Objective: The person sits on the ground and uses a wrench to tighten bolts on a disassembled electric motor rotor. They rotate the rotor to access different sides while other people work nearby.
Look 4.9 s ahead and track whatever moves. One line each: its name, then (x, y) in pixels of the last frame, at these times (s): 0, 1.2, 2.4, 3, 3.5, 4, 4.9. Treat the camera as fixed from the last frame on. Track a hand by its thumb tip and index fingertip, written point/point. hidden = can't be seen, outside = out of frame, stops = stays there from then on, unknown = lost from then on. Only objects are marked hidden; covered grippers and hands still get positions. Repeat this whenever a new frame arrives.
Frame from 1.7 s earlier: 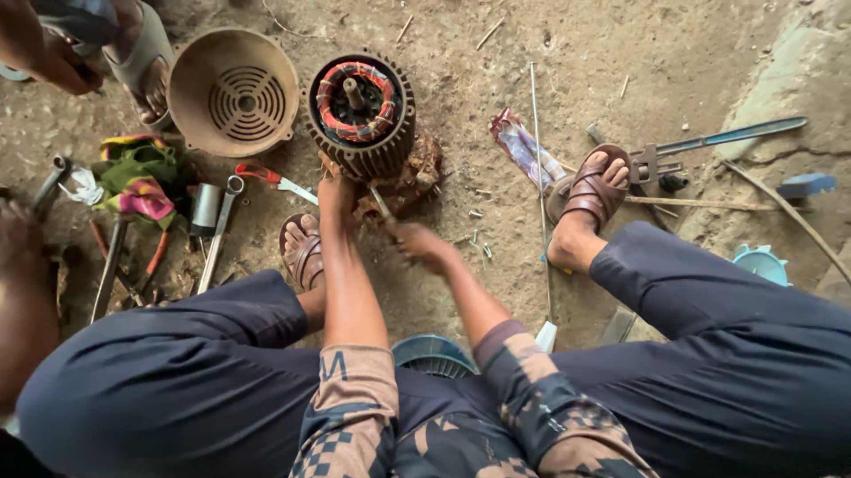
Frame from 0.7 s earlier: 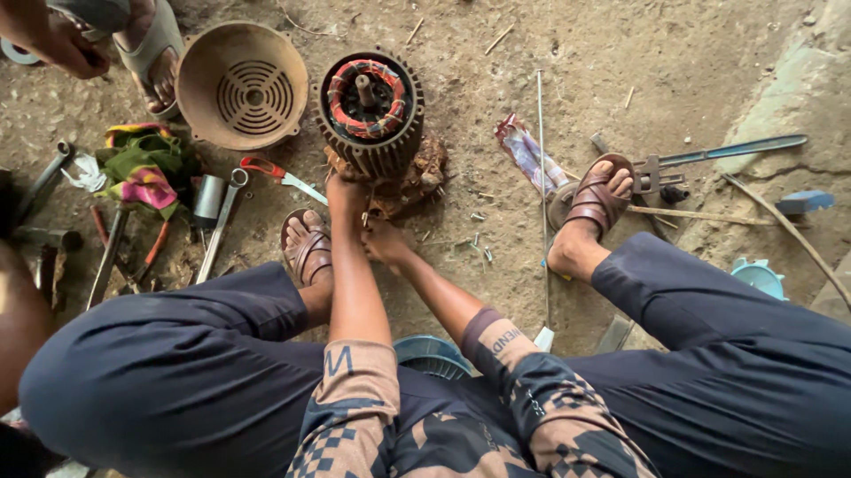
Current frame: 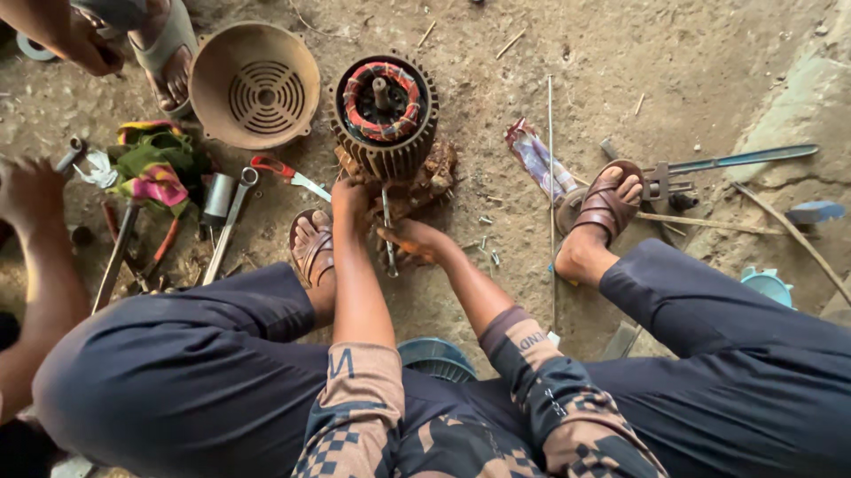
small silver wrench: (388, 231) (348, 212) (347, 203) hidden hidden hidden hidden
left hand: (373, 183)/(375, 181) (326, 240)/(348, 216) (328, 214)/(329, 222) (357, 214)/(352, 208) (359, 231)/(350, 221) (360, 245)/(352, 240) (370, 260)/(357, 251)
right hand: (379, 230)/(382, 236) (348, 195)/(346, 200) (376, 186)/(381, 182) (382, 178)/(379, 190) (378, 181)/(375, 182) (375, 166)/(373, 169) (375, 169)/(373, 169)

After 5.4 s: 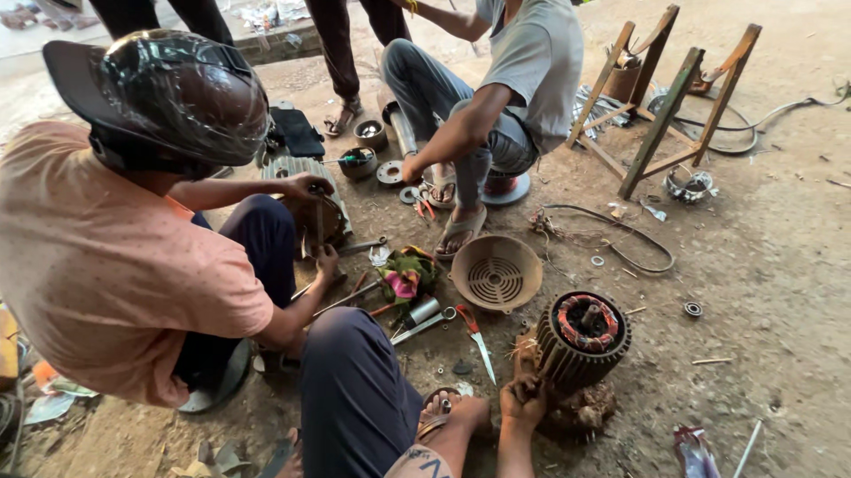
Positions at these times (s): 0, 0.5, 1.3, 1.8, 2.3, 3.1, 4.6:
small silver wrench: (388, 211) (399, 241) (414, 310) (522, 360) (517, 426) (494, 371) hidden
left hand: (490, 428)/(484, 416) (491, 423)/(488, 418) (490, 425)/(490, 416) (482, 420)/(486, 418) (477, 385)/(477, 383) (498, 369)/(502, 368) (505, 422)/(500, 428)
right hand: (550, 373)/(543, 370) (543, 374)/(541, 370) (544, 373)/(540, 374) (546, 379)/(546, 376) (524, 389)/(519, 388) (536, 381)/(531, 395) (541, 401)/(538, 417)

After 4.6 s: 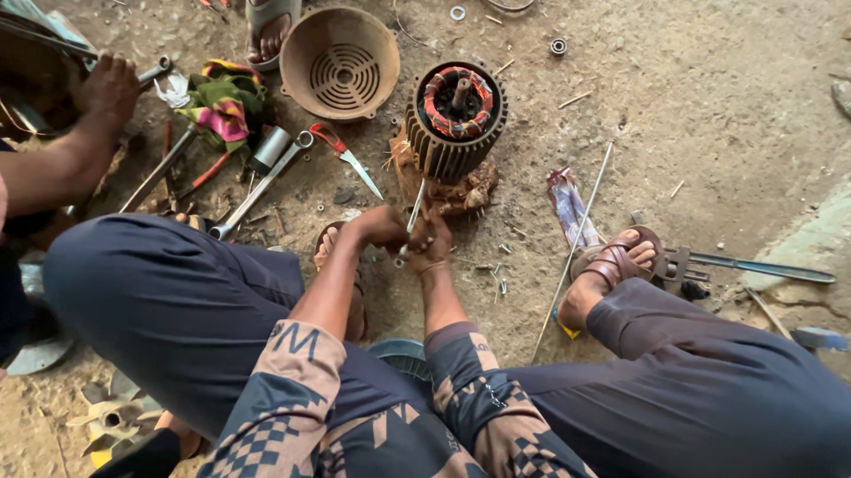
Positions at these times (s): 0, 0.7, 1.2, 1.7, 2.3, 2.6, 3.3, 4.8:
left hand: (406, 240)/(402, 246) (472, 226)/(477, 232) (400, 252)/(393, 256) (364, 195)/(361, 188) (332, 157)/(333, 152) (339, 162)/(337, 158) (356, 148)/(349, 143) (372, 134)/(358, 131)
right hand: (439, 210)/(437, 225) (453, 215)/(439, 218) (438, 204)/(416, 200) (421, 185)/(424, 186) (412, 180)/(418, 172) (412, 187)/(418, 181) (422, 187)/(415, 182) (431, 190)/(424, 191)

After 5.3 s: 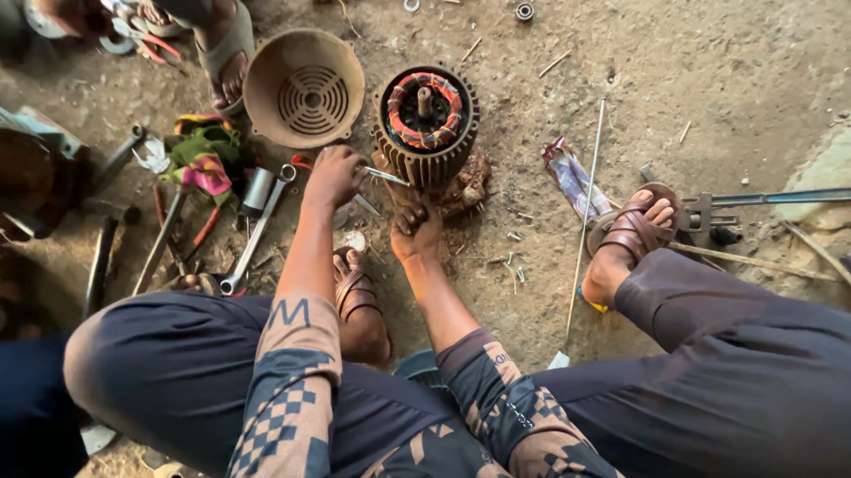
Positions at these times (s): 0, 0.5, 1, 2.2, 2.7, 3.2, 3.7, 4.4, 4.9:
finned electric motor with red windings: (425, 126) (425, 126) (425, 126) (425, 126) (431, 131) (430, 113) (419, 123) (409, 141) (416, 129)
left hand: (365, 172)/(362, 164) (381, 188)/(353, 169) (379, 191)/(354, 185) (361, 235)/(353, 243) (378, 138)/(373, 121) (372, 107)/(373, 88) (349, 49)/(362, 43) (345, 118)/(354, 107) (358, 88)/(369, 87)
right hand: (425, 196)/(423, 203) (429, 199)/(419, 194) (426, 194)/(421, 201) (439, 184)/(449, 203) (503, 83)/(468, 77) (487, 75)/(456, 79) (461, 129)/(461, 121) (481, 76)/(441, 79) (462, 79)/(465, 74)

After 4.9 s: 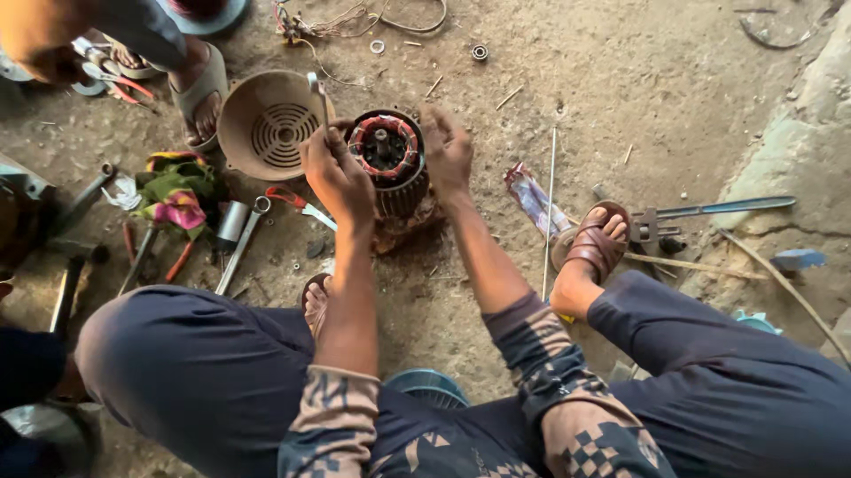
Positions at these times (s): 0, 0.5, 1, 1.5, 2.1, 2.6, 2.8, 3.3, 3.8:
left hand: (332, 127)/(342, 125) (466, 216)/(460, 215) (434, 245)/(434, 247) (414, 240)/(409, 238) (428, 245)/(436, 263) (420, 240)/(438, 255) (419, 243)/(430, 265) (425, 238)/(444, 253) (398, 249)/(412, 244)
right hand: (425, 113)/(428, 108) (474, 161)/(481, 165) (439, 192)/(435, 189) (433, 192)/(425, 193) (441, 191)/(438, 198) (434, 190)/(427, 193) (444, 184)/(450, 177) (435, 175)/(432, 168) (453, 189)/(446, 208)

